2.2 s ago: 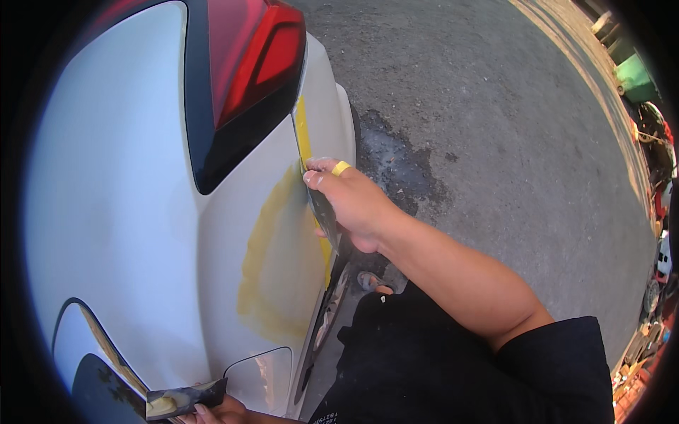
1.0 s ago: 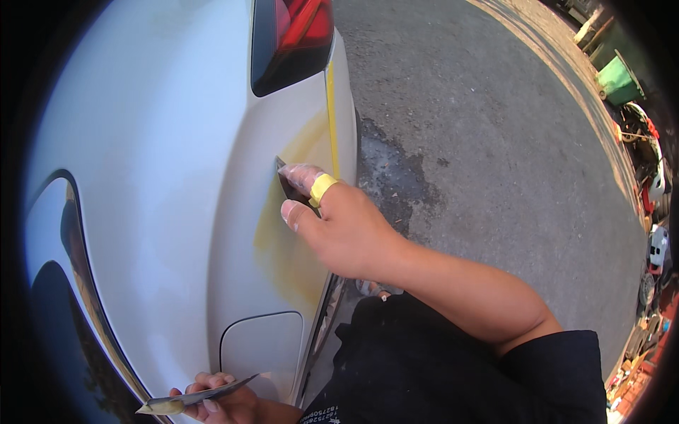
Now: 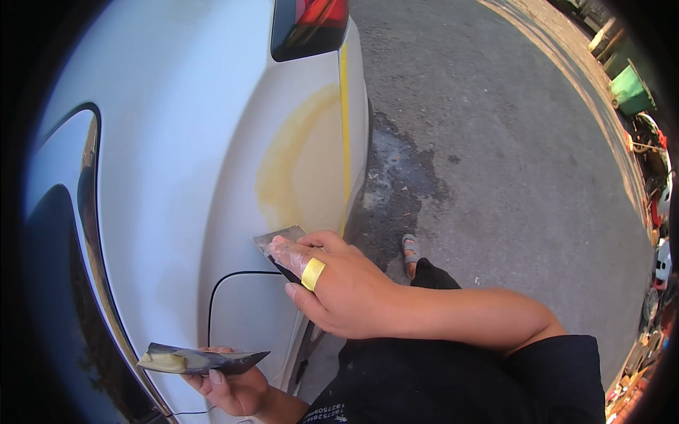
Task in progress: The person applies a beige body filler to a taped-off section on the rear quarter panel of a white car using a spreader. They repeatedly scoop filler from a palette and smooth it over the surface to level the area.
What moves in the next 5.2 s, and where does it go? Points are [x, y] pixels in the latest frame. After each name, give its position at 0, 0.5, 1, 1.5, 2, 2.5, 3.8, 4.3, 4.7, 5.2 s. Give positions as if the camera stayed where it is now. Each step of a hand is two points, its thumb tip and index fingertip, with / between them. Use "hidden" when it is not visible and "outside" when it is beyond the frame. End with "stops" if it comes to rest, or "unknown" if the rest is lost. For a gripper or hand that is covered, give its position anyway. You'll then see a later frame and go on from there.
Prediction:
thin gray metal spreader: [287, 259] [329, 269] [323, 117] [296, 215] [370, 152] [363, 122] [296, 147] [330, 302] [384, 222] [405, 179]
dark palette with beige filler: [202, 360] [226, 334] [209, 349] [208, 346] [209, 354] [217, 338] [219, 325] [238, 298] [238, 284] [289, 227]
left hand: [219, 382]/[180, 354] [235, 358]/[194, 321] [223, 368]/[184, 340] [222, 365]/[186, 335] [216, 368]/[181, 342] [225, 353]/[187, 325] [229, 343]/[197, 308] [259, 324]/[226, 283] [253, 313]/[206, 280] [316, 258]/[267, 229]
right hand: [295, 290]/[277, 246] [358, 297]/[323, 269] [326, 150]/[312, 111] [304, 258]/[267, 227] [364, 125]/[353, 112] [363, 93]/[348, 93] [293, 162]/[300, 130] [358, 336]/[307, 285] [396, 248]/[373, 211] [416, 212]/[399, 171]

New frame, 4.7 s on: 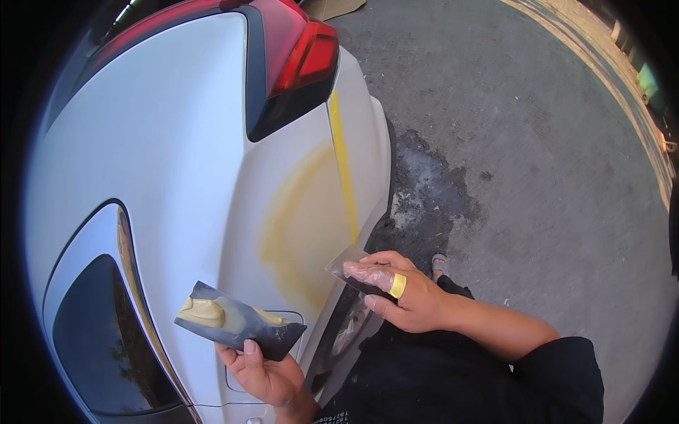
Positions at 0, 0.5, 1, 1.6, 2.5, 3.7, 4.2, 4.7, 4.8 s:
thin gray metal spreader: [362, 278] [375, 244] [356, 261] [390, 218] [364, 169] [359, 179] [356, 173] [348, 179] [344, 180]
dark palette with beige filler: [240, 322] [272, 288] [258, 295] [176, 324] [177, 334] [179, 336] stops
left hand: [247, 344]/[218, 317] [290, 313]/[256, 289] [275, 318]/[236, 298] [182, 335]/[158, 312] [186, 347]/[166, 324] [188, 347]/[167, 326] [188, 349]/[165, 325] [190, 348]/[172, 328] [190, 348]/[173, 328]
right hand: [373, 300]/[351, 269] [388, 272]/[366, 240] [379, 289]/[348, 271] [392, 203]/[370, 194] [358, 147]/[343, 147] [352, 155]/[344, 158] [348, 145]/[342, 149] [337, 149]/[335, 154] [334, 151]/[334, 152]

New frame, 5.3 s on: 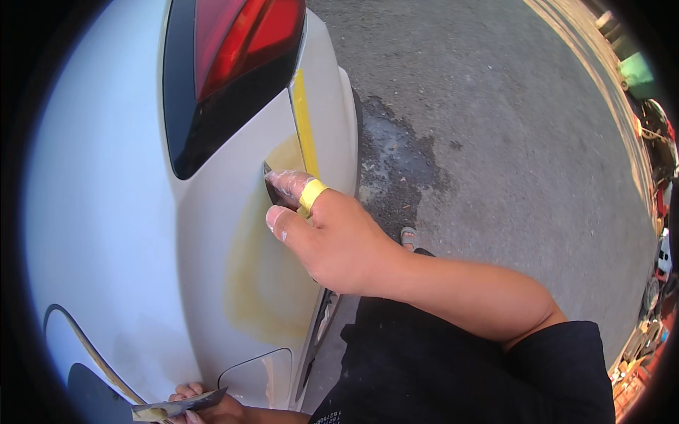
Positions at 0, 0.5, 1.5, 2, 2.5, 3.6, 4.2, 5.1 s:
thin gray metal spreader: [278, 196] [300, 338] [271, 207] [343, 200] [332, 183] [273, 229] [368, 252] [337, 150]
dark palette with beige filler: [179, 406] [218, 365] [215, 380] [210, 383] [213, 385] [208, 380] [218, 370] [234, 391]
left hand: [192, 417]/[161, 400] [227, 384]/[194, 351] [224, 394]/[191, 369] [216, 393]/[186, 372] [222, 395]/[189, 374] [217, 387]/[189, 366] [230, 388]/[200, 359] [243, 401]/[208, 378]
right hand: [277, 215]/[283, 186] [327, 374]/[275, 315] [273, 240]/[265, 192] [337, 170]/[319, 157] [322, 149]/[308, 143] [277, 250]/[277, 210] [375, 280]/[341, 238] [354, 137]/[330, 118]

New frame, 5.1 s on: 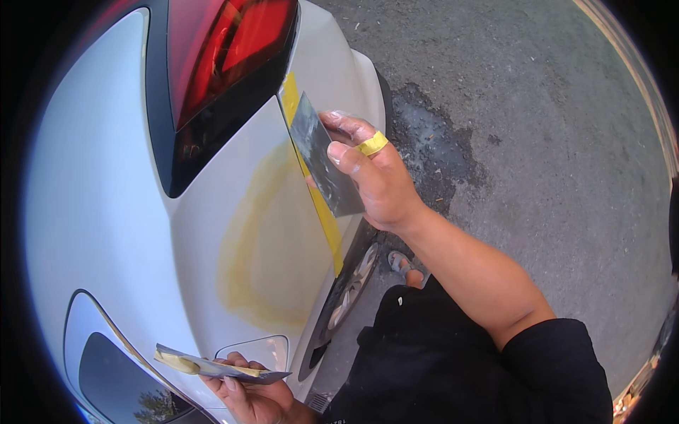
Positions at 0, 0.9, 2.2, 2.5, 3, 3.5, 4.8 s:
thin gray metal spreader: [323, 159] [326, 193] [369, 292] [362, 279] [352, 277] [343, 259] [328, 246]
dark palette with beige filler: [220, 368] [228, 373] [205, 375] [172, 368] [164, 373] [166, 382] [168, 377]
left hand: [225, 378]/[200, 354] [234, 383]/[211, 361] [217, 389]/[185, 376] [179, 379]/[157, 361] [175, 380]/[162, 366] stops
right hand: [336, 147]/[320, 123] [334, 190]/[323, 159] [380, 307]/[355, 274] [361, 271]/[345, 244] [347, 267]/[339, 244] [341, 262]/[334, 239] [331, 261]/[327, 237]

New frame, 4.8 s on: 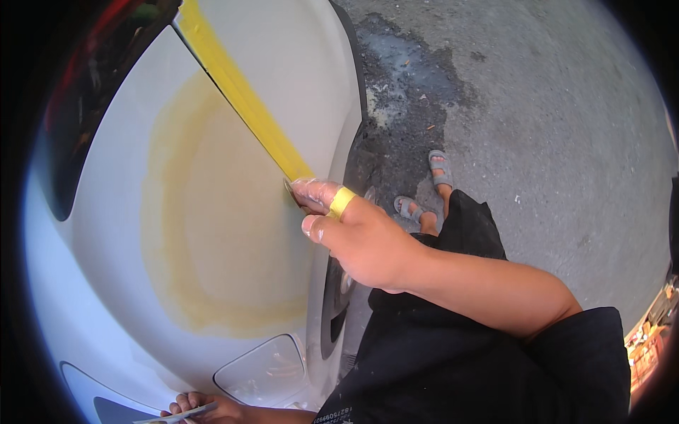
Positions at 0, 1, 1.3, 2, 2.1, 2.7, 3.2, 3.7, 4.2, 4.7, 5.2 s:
thin gray metal spreader: [303, 206] [276, 200] [290, 252] [282, 197] [284, 212] [299, 202] [293, 190] [277, 173] [271, 171] [254, 159] [283, 187]
dark palette with beige filler: [176, 416] [180, 416] [178, 414] [184, 413] [185, 412] [193, 412] [196, 412] [196, 411] [197, 409] stops
right hand: [310, 225]/[300, 193] [286, 226]/[278, 184] [297, 263]/[280, 218] [288, 221]/[284, 182] [295, 229]/[289, 188] [302, 216]/[295, 181] [296, 201]/[288, 172] [281, 188]/[278, 161] [273, 180]/[277, 150] [250, 176]/[261, 148] [248, 151]/[262, 132]

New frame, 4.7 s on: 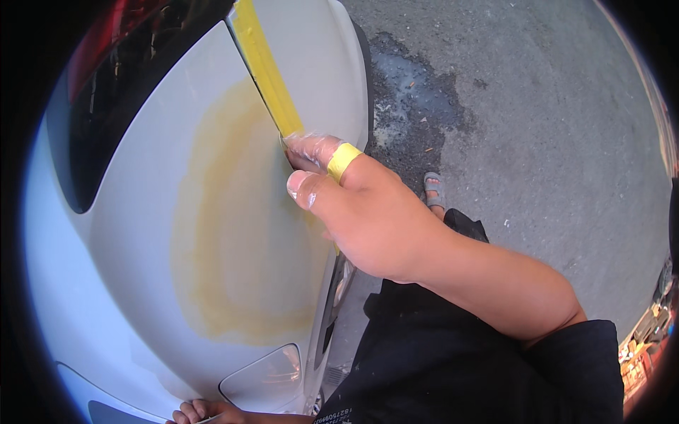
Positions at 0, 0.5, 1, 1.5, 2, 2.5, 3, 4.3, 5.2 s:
thin gray metal spreader: [295, 170] [327, 201] [282, 163] [276, 152] [277, 144] [349, 220] [298, 195] [356, 246] [361, 252]
dark palette with beige filler: [205, 420] [202, 419] [203, 421] [200, 419] [201, 422] [200, 422] [199, 421] [175, 422] [174, 423]
right hand: [298, 187]/[297, 158] [307, 163]/[302, 143] [292, 175]/[294, 147] [280, 171]/[289, 146] [284, 167]/[288, 141] [334, 190]/[323, 169] [312, 220]/[305, 179] [348, 227]/[334, 195] [353, 233]/[338, 201]

